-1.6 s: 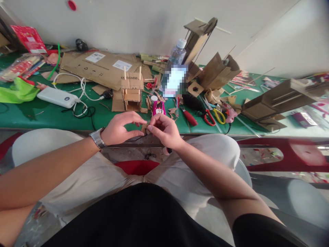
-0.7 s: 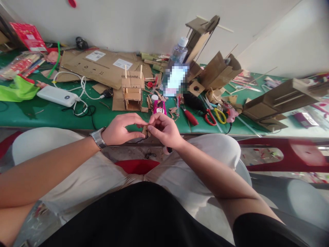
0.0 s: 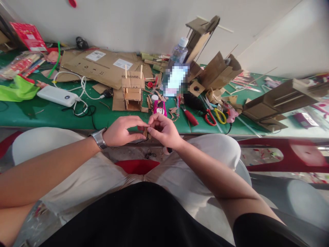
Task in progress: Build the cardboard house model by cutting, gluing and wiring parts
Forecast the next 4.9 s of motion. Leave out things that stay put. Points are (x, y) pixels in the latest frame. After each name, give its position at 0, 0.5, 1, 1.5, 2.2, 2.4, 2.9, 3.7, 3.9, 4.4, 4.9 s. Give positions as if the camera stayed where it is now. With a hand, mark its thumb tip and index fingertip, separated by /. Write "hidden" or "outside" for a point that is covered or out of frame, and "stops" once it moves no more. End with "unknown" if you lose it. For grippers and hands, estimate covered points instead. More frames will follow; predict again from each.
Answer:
small cardboard square with a hole: (147, 131) (148, 131) (147, 130) (145, 125) (144, 125) (144, 127) (141, 126) (140, 128) (140, 128) (140, 124) (140, 124)
left hand: (147, 138)/(149, 128) (147, 137)/(149, 126) (147, 136)/(149, 126) (146, 131)/(142, 121) (144, 131)/(141, 122) (145, 134)/(142, 123) (144, 134)/(142, 122) (146, 139)/(142, 123) (146, 139)/(142, 124) (145, 133)/(142, 120) (145, 133)/(141, 119)
right hand: (146, 128)/(150, 124) (149, 123)/(151, 123) (149, 124)/(150, 123) (144, 131)/(147, 119) (146, 127)/(148, 117) (145, 128)/(148, 119) (146, 128)/(146, 120) (137, 136)/(140, 132) (137, 135)/(141, 134) (144, 126)/(146, 131) (145, 126)/(147, 130)

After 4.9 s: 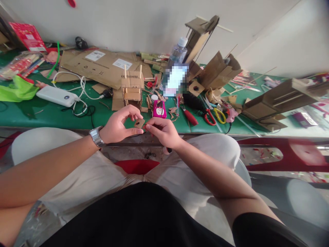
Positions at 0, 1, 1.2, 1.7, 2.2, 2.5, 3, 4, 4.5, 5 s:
small cardboard square with a hole: (139, 123) (141, 121) (141, 121) (140, 117) (141, 117) (142, 117) (141, 119) stops
left hand: (144, 132)/(141, 119) (144, 131)/(140, 118) (143, 130)/(140, 117) (142, 124)/(142, 111) (142, 123)/(144, 112) (143, 124)/(144, 113) (144, 126)/(143, 115) (144, 126)/(144, 117) (144, 126)/(144, 118) (144, 124)/(143, 120)
right hand: (144, 125)/(147, 130) (146, 125)/(148, 130) (145, 126)/(147, 132) (156, 114)/(150, 123) (184, 92)/(182, 100) (162, 109)/(161, 109) (146, 131)/(144, 116) (146, 132)/(142, 121) (146, 131)/(143, 121) (146, 132)/(144, 118)

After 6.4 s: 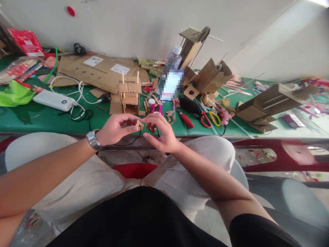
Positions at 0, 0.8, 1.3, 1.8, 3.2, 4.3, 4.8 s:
right hand: (144, 135)/(141, 124) (146, 127)/(147, 126) (144, 127)/(148, 128) (143, 131)/(146, 122) (144, 130)/(144, 128) (144, 129)/(144, 128) (143, 131)/(141, 129)

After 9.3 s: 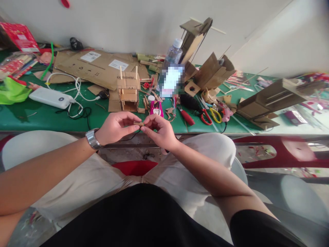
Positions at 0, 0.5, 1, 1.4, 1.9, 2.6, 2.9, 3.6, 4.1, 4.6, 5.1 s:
left hand: (141, 127)/(140, 122) (140, 128)/(139, 120) (142, 128)/(139, 121) (142, 129)/(139, 122) (142, 126)/(136, 121) (142, 126)/(134, 122) (142, 126)/(133, 123) (142, 127)/(135, 124) (138, 122)/(136, 119) (137, 121)/(133, 119) (140, 129)/(134, 123)
right hand: (138, 130)/(145, 125) (139, 131)/(143, 124) (141, 127)/(143, 124) (141, 127)/(144, 126) (141, 124)/(141, 121) (142, 125)/(141, 122) (141, 125)/(140, 122) (141, 125)/(142, 124) (137, 128)/(139, 115) (141, 127)/(143, 117) (143, 125)/(145, 120)

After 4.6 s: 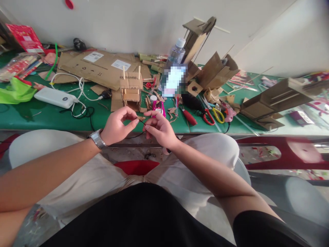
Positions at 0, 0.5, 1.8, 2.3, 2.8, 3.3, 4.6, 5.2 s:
left hand: (140, 121)/(136, 119) (143, 129)/(136, 123) (141, 125)/(136, 116) (140, 124)/(135, 115) (141, 126)/(134, 117) (141, 127)/(134, 121) (142, 125)/(140, 120) (143, 124)/(141, 122)
right hand: (143, 127)/(145, 116) (145, 124)/(148, 120) (149, 122)/(150, 117) (150, 121)/(150, 116) (147, 124)/(146, 118) (145, 129)/(139, 121) (145, 130)/(136, 121) (143, 131)/(135, 125)

